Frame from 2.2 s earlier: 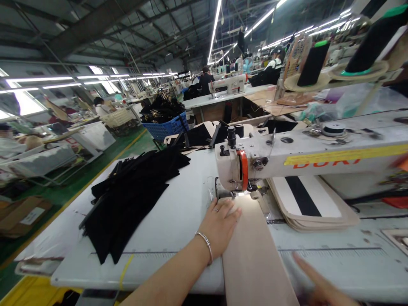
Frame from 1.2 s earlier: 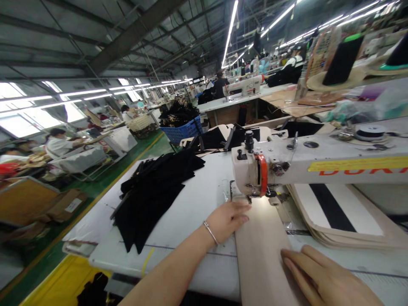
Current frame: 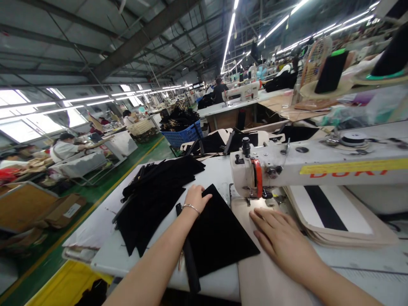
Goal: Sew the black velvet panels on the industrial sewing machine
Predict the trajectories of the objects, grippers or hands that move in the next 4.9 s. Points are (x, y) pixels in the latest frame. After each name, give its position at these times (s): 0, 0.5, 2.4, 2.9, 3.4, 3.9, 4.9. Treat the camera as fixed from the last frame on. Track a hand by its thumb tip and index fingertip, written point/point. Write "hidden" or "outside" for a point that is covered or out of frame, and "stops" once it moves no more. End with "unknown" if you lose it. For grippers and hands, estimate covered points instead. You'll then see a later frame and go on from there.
beige fabric panel: (265, 259) (282, 275) (277, 256) (274, 247) (269, 231) (264, 215) (260, 205)
black velvet panel with zipper: (215, 236) (236, 264) (231, 247) (233, 242) (229, 222) (227, 201) (221, 180)
left hand: (211, 196)/(206, 193) (244, 212)/(244, 211) (262, 293)/(268, 262) (254, 246)/(261, 227) (255, 275)/(265, 269) (251, 243)/(258, 241) (245, 206)/(250, 207)

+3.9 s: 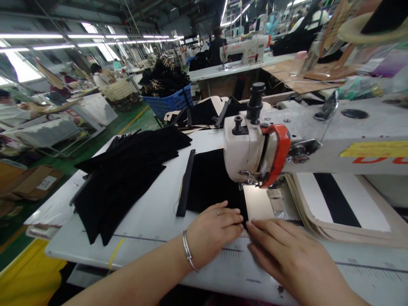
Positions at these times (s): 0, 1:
beige fabric panel: (258, 202) (252, 190)
black velvet panel with zipper: (214, 183) (209, 158)
left hand: (238, 234)/(246, 231) (234, 190)/(241, 191)
right hand: (259, 246)/(248, 228) (249, 210)/(244, 192)

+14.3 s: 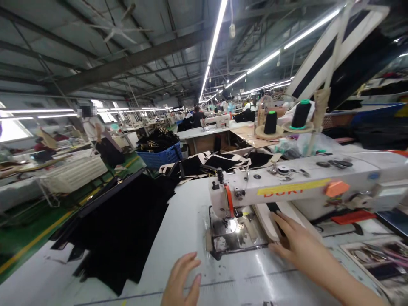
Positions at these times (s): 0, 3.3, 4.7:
beige panel with striped face: (280, 217) (237, 263) (265, 297)
black velvet panel with zipper: hidden (131, 207) (223, 294)
left hand: (195, 275)/(196, 265) (166, 227)/(171, 213) (222, 234)/(224, 230)
right hand: (276, 240)/(274, 217) (260, 287)/(245, 270) (244, 250)/(229, 234)

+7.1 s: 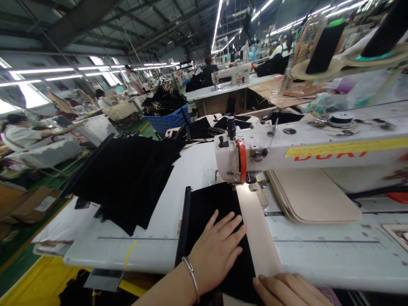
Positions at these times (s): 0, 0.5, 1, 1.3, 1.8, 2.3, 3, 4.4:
beige panel with striped face: (258, 234) (254, 218) (250, 205) (247, 197) (244, 190) stops
black velvet panel with zipper: (215, 229) (214, 209) (210, 189) (208, 179) (206, 166) stops
left hand: (243, 249)/(250, 229) (242, 266)/(250, 254) (236, 232)/(244, 231) (232, 214)/(241, 213) (230, 194)/(235, 195) (229, 192)/(234, 193) (227, 193)/(235, 193) (225, 191)/(234, 192)

